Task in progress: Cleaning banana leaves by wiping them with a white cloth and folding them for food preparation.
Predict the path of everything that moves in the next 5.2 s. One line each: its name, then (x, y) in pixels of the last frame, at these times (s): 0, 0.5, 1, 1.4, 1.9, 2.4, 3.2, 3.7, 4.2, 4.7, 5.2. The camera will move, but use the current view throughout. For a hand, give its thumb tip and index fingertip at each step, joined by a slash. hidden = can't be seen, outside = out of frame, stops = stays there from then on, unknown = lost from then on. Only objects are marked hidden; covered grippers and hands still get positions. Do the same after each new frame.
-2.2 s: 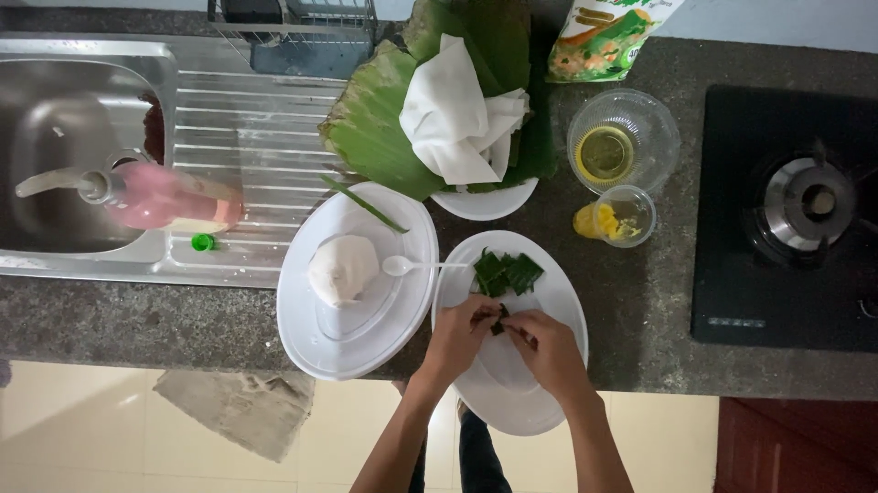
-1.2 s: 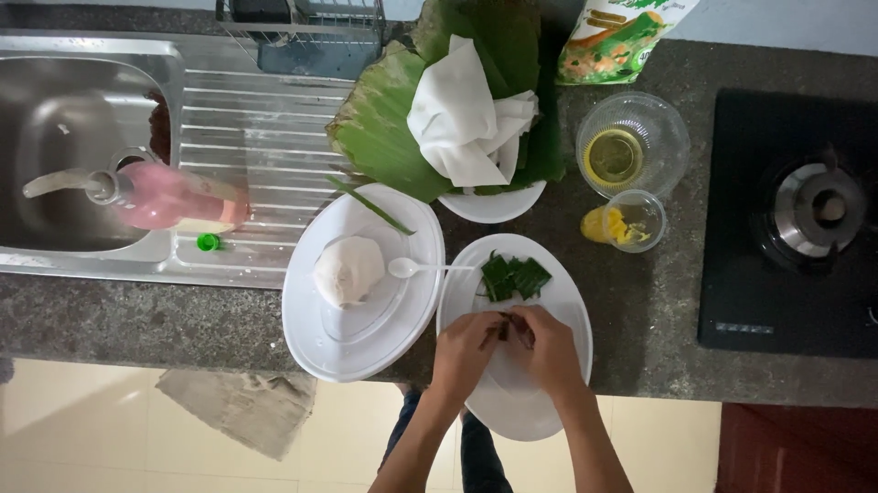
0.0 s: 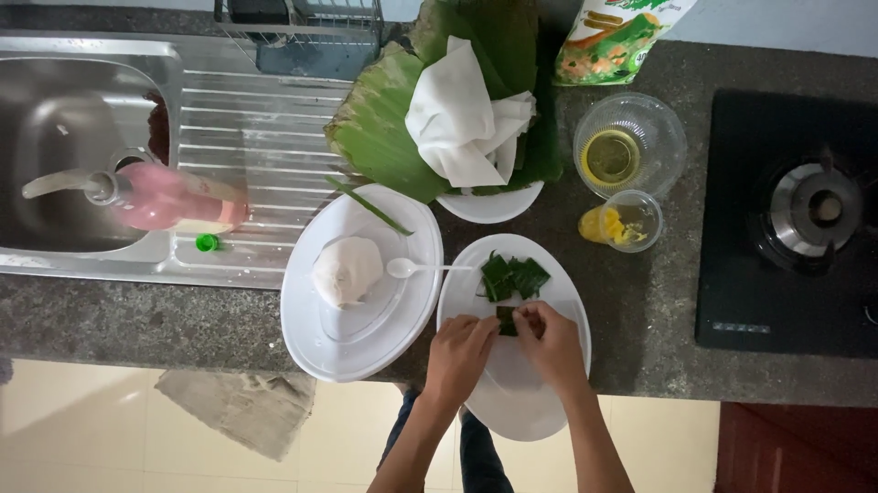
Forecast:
small dark green leaf square: (506, 320) (505, 322) (502, 319) (501, 319) (500, 325) (538, 306) hidden hidden hidden hidden hidden
left hand: (490, 329)/(498, 324) (485, 334)/(486, 325) (487, 329)/(488, 317) (481, 327)/(483, 318) (475, 329)/(475, 313) (474, 341)/(476, 325) (477, 345)/(478, 320) (475, 344)/(478, 319) (447, 333)/(447, 303) (448, 336)/(440, 311) (439, 329)/(430, 303)
right hand: (517, 316)/(516, 316) (526, 313)/(526, 312) (524, 322)/(528, 311) (515, 320)/(515, 313) (502, 327)/(510, 312) (539, 317)/(544, 303) (531, 316)/(531, 295) (563, 421)/(564, 417) (573, 406)/(572, 403) (560, 404)/(556, 422) (563, 376)/(559, 377)

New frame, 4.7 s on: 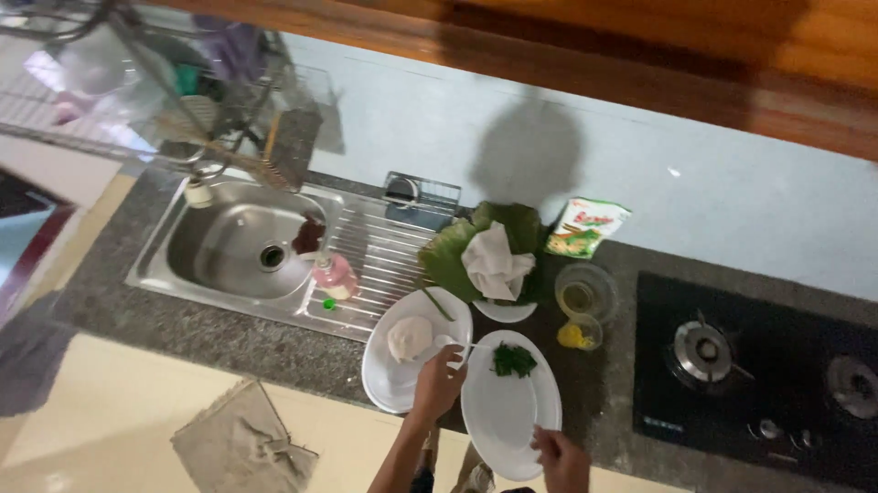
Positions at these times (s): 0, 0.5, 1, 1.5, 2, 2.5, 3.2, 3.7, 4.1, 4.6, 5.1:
dark green folded banana leaf: (532, 242) (532, 242) (532, 242) (532, 242) (531, 208) (547, 221) (549, 249) (477, 235) (467, 211) (469, 222) (474, 218)
left hand: (467, 365)/(462, 351) (462, 360)/(456, 345) (462, 391)/(461, 371) (469, 395)/(465, 373) (463, 387)/(463, 364) (467, 372)/(465, 350) (513, 315)/(515, 287) (497, 302)/(494, 276) (463, 275)/(469, 258) (381, 228)/(388, 217) (384, 203)/(390, 200)
right hand: (538, 428)/(535, 445) (538, 396)/(536, 401) (536, 282)/(541, 278) (539, 261)/(548, 256) (539, 250)/(550, 230) (585, 235)/(590, 210) (640, 246)/(667, 217) (561, 249)/(569, 229) (472, 245)/(475, 253) (559, 228)/(570, 223) (553, 231)/(568, 224)

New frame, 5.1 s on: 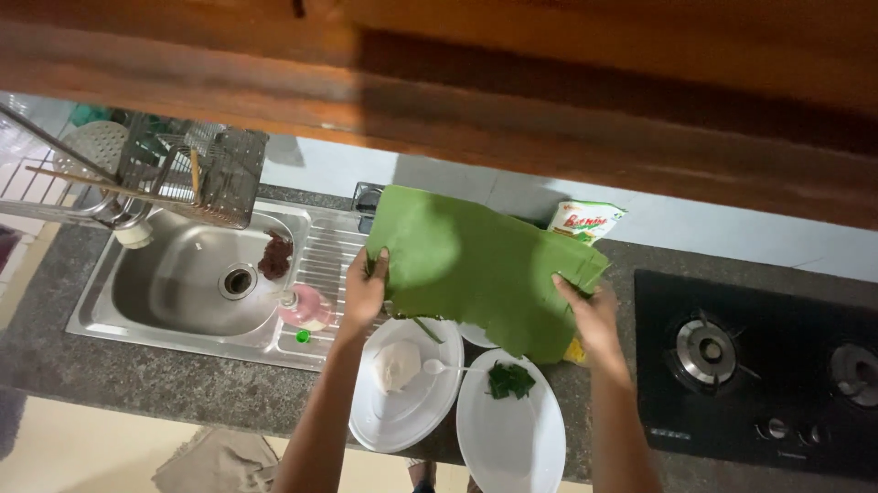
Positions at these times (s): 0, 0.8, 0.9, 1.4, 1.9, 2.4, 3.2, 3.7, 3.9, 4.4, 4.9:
dark green folded banana leaf: (480, 271) (489, 274) (490, 275) (461, 285) (421, 293) (420, 296) (434, 305) (447, 310) (478, 297) (509, 322) (509, 322)
brown-edged banana leaf: (423, 270) (423, 270) (423, 270) (423, 270) (512, 301) (514, 267) (541, 250) (550, 230) (565, 216) (561, 236) (560, 261)
left hand: (382, 248)/(387, 244) (374, 228)/(382, 238) (378, 236)/(383, 245) (439, 286)/(433, 271) (391, 294)/(385, 285) (391, 302)/(390, 294) (405, 306)/(408, 297) (427, 309)/(429, 298) (457, 295)/(443, 280) (477, 283)/(491, 273) (466, 287)/(455, 266)
right hand: (550, 277)/(564, 268) (580, 271)/(591, 248) (583, 265)/(588, 246) (448, 289)/(455, 269) (520, 309)/(521, 301) (547, 295)/(547, 288) (599, 276)/(606, 274) (631, 273)/(640, 274) (647, 273)/(657, 274) (641, 303)/(636, 310) (652, 331)/(653, 334)

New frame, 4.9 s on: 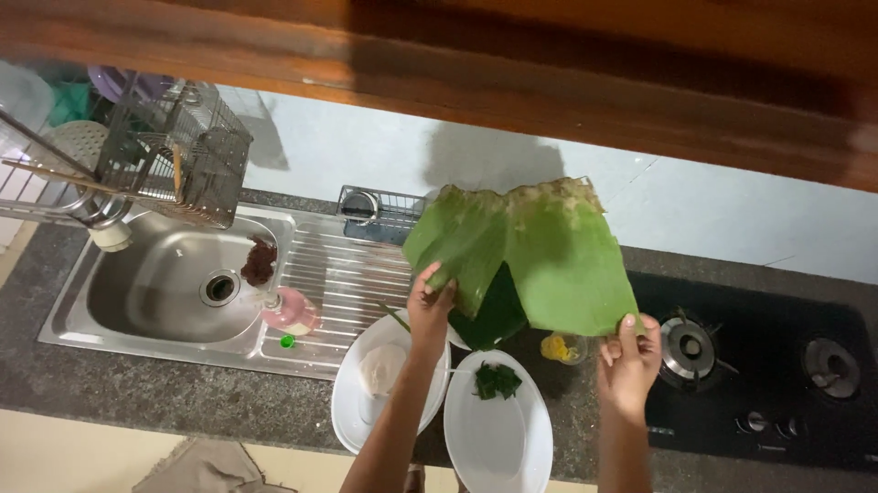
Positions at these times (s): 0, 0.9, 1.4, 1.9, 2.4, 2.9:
dark green folded banana leaf: (491, 312) (491, 312) (491, 312) (491, 312) (491, 312) (470, 336)
brown-edged banana leaf: (542, 257) (685, 291) (534, 302) (387, 380) (374, 431) (370, 439)
left hand: (451, 284)/(440, 264) (457, 283)/(451, 267) (484, 323)/(484, 328) (368, 424)/(363, 414) (370, 477)/(364, 467) (378, 480)/(374, 477)
right hand: (631, 322)/(632, 326) (715, 364)/(711, 368) (569, 357)/(566, 363) (503, 380)/(499, 377) (474, 351)/(476, 329) (461, 331)/(463, 327)

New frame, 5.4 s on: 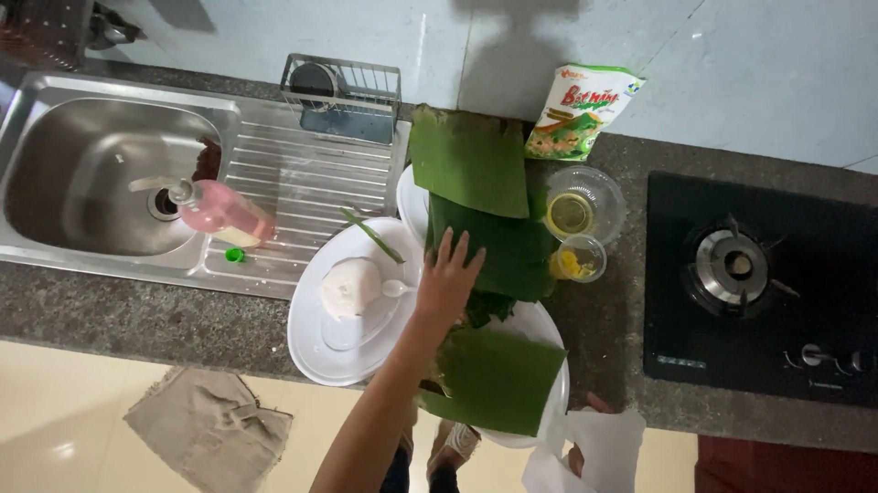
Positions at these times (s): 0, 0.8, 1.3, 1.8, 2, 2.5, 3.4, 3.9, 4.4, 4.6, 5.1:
white cloth: (593, 452) (531, 361) (537, 383) (574, 417) (560, 411) (482, 363) (551, 350) (534, 344) (512, 356) (564, 358) (522, 359)
dark green folded banana leaf: (494, 256) (479, 242) stops
brown-edged banana leaf: (494, 379) (494, 379) (494, 379) (501, 376) (500, 374) (506, 372) (487, 364) (488, 362) (489, 361) (493, 364) (491, 371)
left hand: (466, 276)/(481, 253) (500, 326)/(492, 291) (535, 374)/(553, 368) (459, 381)/(431, 339) (450, 381)/(428, 345) (440, 384)/(438, 388) (445, 390)/(427, 370) (470, 408)/(475, 379) (471, 411)/(477, 376) (477, 410)/(478, 377) (476, 413)/(492, 364)

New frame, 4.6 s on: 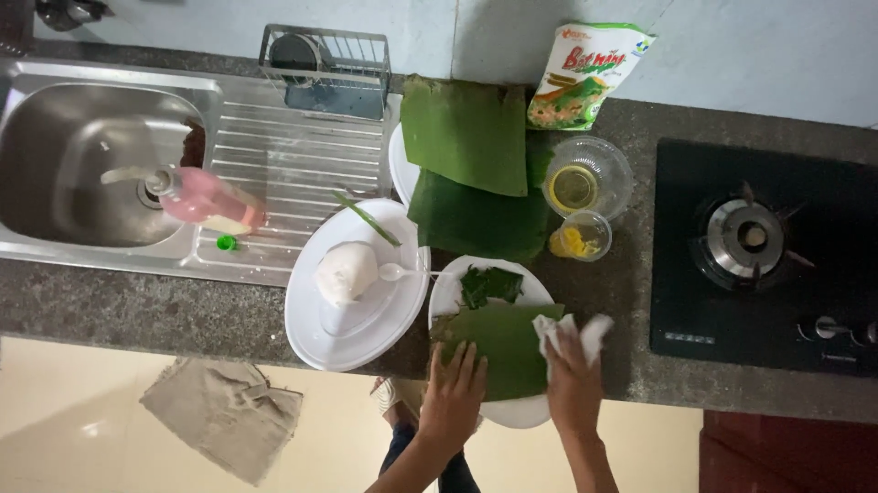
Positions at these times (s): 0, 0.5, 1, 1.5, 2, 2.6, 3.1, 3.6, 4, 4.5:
white cloth: (571, 337) (528, 339) (499, 371) (532, 354) (558, 310) (543, 342) (504, 329) (459, 323) (553, 339) (513, 315)
left hand: (484, 391)/(483, 359) (482, 393)/(497, 345) (468, 368)/(496, 341) (467, 375)/(497, 344) (480, 382)/(497, 352) (498, 409)/(499, 396) (515, 421)/(510, 369) (520, 421)/(513, 374) (530, 433)/(511, 375) (519, 439)/(508, 373)
right hand: (559, 366)/(544, 338) (534, 370)/(526, 342) (487, 401)/(471, 380) (530, 383)/(529, 358) (554, 337)/(553, 316) (545, 372)/(538, 349) (513, 353)/(495, 339) (458, 346)/(441, 328) (546, 360)/(537, 344) (523, 343)/(511, 327)

